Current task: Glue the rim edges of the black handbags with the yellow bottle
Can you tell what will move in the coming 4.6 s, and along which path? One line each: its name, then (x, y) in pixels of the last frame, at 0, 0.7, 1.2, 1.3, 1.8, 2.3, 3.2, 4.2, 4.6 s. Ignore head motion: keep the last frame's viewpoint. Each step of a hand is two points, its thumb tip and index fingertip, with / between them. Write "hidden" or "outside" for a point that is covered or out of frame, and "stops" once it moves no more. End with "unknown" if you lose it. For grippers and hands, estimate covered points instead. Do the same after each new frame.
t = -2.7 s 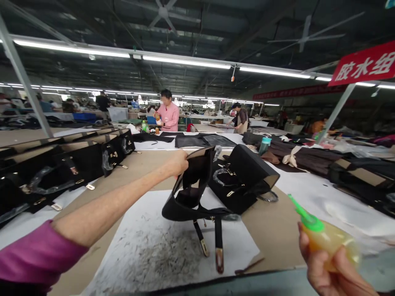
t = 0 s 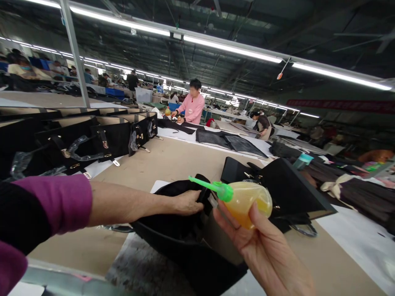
yellow glue bottle with green nozzle: (247, 203) (287, 207) (299, 224) (290, 219) (268, 205) (265, 206) (268, 216) (272, 265) (275, 292)
black handbag with loose lining: hidden (174, 230) (155, 260) (157, 260) (160, 260) (161, 260) (162, 271) (165, 266) (166, 262)
right hand: (253, 199)/(245, 193) (291, 212)/(280, 193) (297, 232)/(295, 208) (288, 225)/(287, 204) (268, 208)/(270, 194) (264, 211)/(266, 197) (269, 219)/(268, 205) (271, 272)/(267, 254) outside/(268, 277)

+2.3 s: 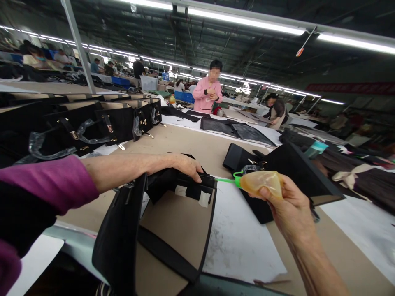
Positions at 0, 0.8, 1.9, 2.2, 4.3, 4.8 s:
yellow glue bottle with green nozzle: (260, 183) (264, 194) (261, 237) (261, 259) (214, 219) (211, 232)
black handbag with loose lining: (157, 226) (157, 234) (160, 230) (162, 227) (142, 216) (141, 215)
left hand: (199, 183)/(201, 184) (200, 183)/(201, 184) (201, 186)/(202, 186) (201, 186)/(202, 185) (178, 193)/(174, 189) (180, 194)/(175, 191)
right hand: (259, 188)/(263, 175) (263, 196)/(265, 184) (259, 242)/(258, 228) (259, 265)/(257, 247) (214, 219)/(215, 212) (211, 233)/(212, 224)

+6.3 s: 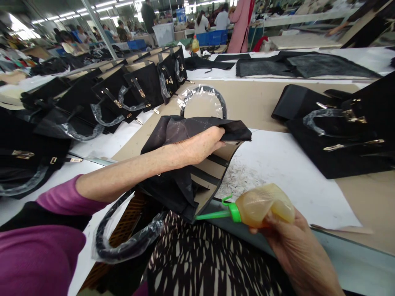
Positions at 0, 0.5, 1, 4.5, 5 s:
yellow glue bottle with green nozzle: (264, 206) (267, 202) (275, 207) hidden hidden
black handbag with loose lining: (188, 167) (188, 166) (187, 166) (219, 158) (228, 149)
right hand: (258, 206)/(255, 197) (262, 200)/(261, 190) (268, 206)/(265, 196) unknown

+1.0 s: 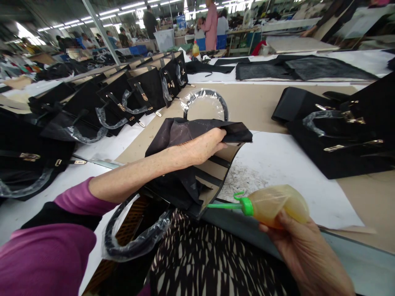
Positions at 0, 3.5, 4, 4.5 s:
yellow glue bottle with green nozzle: (278, 206) hidden hidden outside
black handbag with loose lining: (190, 167) (221, 159) (231, 149) (219, 148)
left hand: (225, 147)/(218, 145) (260, 142)/(248, 132) (222, 145)/(230, 149) (222, 120)/(226, 111)

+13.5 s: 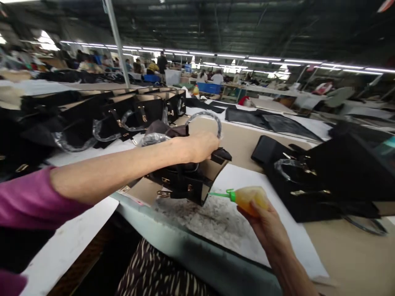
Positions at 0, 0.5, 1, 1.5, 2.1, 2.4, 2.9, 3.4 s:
yellow glue bottle with green nozzle: (251, 200) (240, 189) (237, 192) (237, 201) (236, 205) (234, 207) (234, 217) (233, 221)
black handbag with loose lining: (182, 171) (185, 174) (182, 182) (172, 184) (168, 189) stops
left hand: (210, 156)/(209, 155) (207, 163)/(205, 162) (201, 170)/(200, 169) (187, 179)/(196, 179) (184, 193)/(194, 187) (183, 193)/(196, 184) (184, 196)/(196, 183) (183, 198)/(197, 183)
right hand: (253, 200)/(254, 192) (241, 188)/(245, 182) (238, 191)/(241, 184) (237, 200)/(239, 192) (236, 204)/(237, 197) (233, 207)/(234, 198) (233, 217)/(232, 208) (233, 222)/(231, 210)

